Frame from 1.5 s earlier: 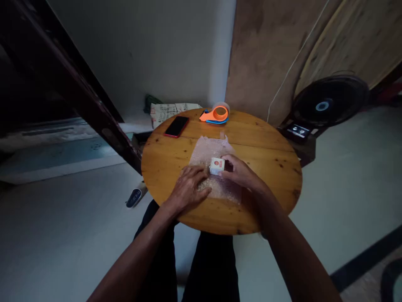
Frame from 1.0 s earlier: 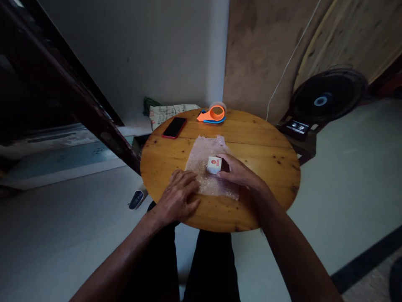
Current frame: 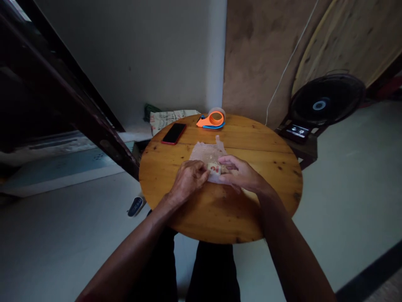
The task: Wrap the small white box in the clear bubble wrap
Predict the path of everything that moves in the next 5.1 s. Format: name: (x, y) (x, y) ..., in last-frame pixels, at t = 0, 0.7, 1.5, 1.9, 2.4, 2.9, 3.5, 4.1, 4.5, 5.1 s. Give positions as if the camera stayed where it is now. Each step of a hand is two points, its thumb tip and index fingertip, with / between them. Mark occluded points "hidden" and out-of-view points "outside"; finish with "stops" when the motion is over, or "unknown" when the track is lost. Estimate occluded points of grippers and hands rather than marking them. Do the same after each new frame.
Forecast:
clear bubble wrap sheet: (212, 165) (211, 164) (210, 163) (210, 163) (209, 163) (208, 162) (204, 164) (205, 164) (210, 162) (212, 161)
left hand: (207, 171)/(205, 174) (210, 167)/(206, 170) (209, 166)/(206, 169) (209, 166)/(209, 162) (207, 166)/(209, 162) (207, 165)/(208, 160) (189, 169)/(184, 164) (193, 171)/(189, 172) (205, 165)/(202, 167) (211, 170)/(213, 168)
right hand: (219, 177)/(217, 162) (220, 170)/(221, 171) (221, 168)/(220, 169) (223, 166)/(223, 166) (223, 165)/(221, 163) (209, 175)/(210, 171) (209, 175)/(207, 169) (209, 174)/(206, 172) (210, 175)/(207, 173) (214, 176)/(211, 166)

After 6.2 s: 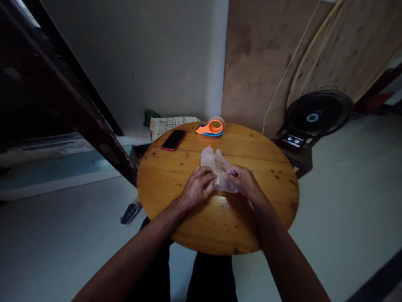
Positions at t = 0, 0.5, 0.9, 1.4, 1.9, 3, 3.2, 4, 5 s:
right hand: (228, 176)/(227, 177) (229, 176)/(232, 180) (226, 176)/(229, 175) (217, 171)/(223, 156) (220, 173)/(223, 159) (218, 178)/(214, 180) (216, 180)/(212, 183) (217, 158)/(216, 163) (213, 165)/(209, 165)

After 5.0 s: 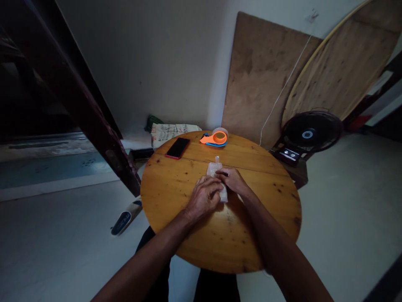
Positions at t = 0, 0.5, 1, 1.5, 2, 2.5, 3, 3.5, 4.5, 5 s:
clear bubble wrap sheet: (217, 180) (217, 180) (217, 180) (218, 179) (219, 177) (219, 177) (220, 177) (220, 180) (217, 191) (216, 194)
left hand: (216, 192)/(225, 190) (217, 192)/(225, 192) (221, 193)/(223, 193) (222, 192)/(222, 193) (220, 192)/(222, 193) (220, 194)/(221, 195) (219, 192)/(220, 191) (216, 191)/(218, 187) stops
right hand: (218, 176)/(213, 176) (221, 170)/(223, 173) (219, 173)/(219, 173) (220, 167)/(222, 169) (221, 165)/(225, 166) (221, 165)/(223, 167) (223, 168)/(225, 167) (225, 178)/(227, 175) (224, 191)/(227, 188) (224, 197)/(223, 196)

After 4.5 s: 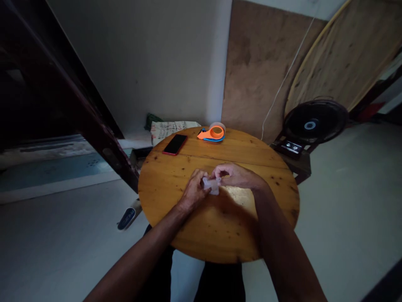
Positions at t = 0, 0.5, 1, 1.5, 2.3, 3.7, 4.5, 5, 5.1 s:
left hand: (212, 185)/(209, 182) (210, 187)/(211, 183) (207, 195)/(211, 187) (208, 189)/(211, 183) (212, 173)/(209, 171) (210, 174)/(208, 172) (212, 179)/(211, 174) (212, 176)/(211, 172) (212, 176)/(211, 173)
right hand: (218, 184)/(221, 181) (219, 190)/(218, 189) (219, 197)/(211, 196) (219, 190)/(215, 191) (213, 182)/(213, 171) (214, 182)/(217, 167) (215, 180)/(215, 168) stops

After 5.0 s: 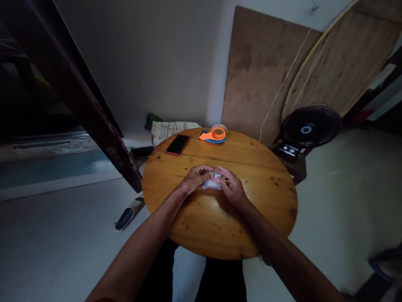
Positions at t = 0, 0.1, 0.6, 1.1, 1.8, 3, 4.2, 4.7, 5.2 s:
left hand: (216, 176)/(214, 172) (216, 175)/(214, 173) (215, 173)/(214, 174) (213, 171)/(213, 173) (209, 174)/(216, 174) (212, 174)/(211, 165) (207, 172)/(205, 163) stops
right hand: (217, 179)/(217, 168) (218, 179)/(216, 168) (218, 178)/(212, 173) (215, 182)/(212, 175) (215, 182)/(217, 171) (215, 183)/(213, 175) (218, 182)/(219, 176) stops

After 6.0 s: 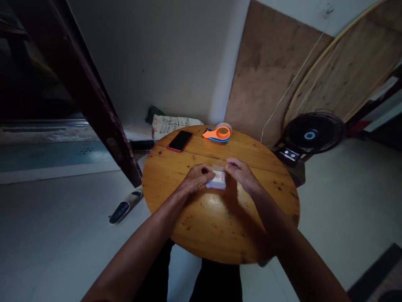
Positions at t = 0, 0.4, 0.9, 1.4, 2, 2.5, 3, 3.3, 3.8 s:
left hand: (214, 175)/(211, 176) (214, 175)/(211, 177) (215, 175)/(211, 178) (215, 174)/(211, 177) (215, 175)/(211, 178) (218, 176)/(210, 180) (217, 175)/(209, 179) (216, 176)/(210, 160) (219, 175)/(218, 172)
right hand: (225, 167)/(225, 162) (220, 163)/(218, 163) (221, 167)/(219, 169) (221, 177)/(216, 178) (222, 181)/(218, 180) (228, 175)/(224, 175) (220, 175)/(218, 177) stops

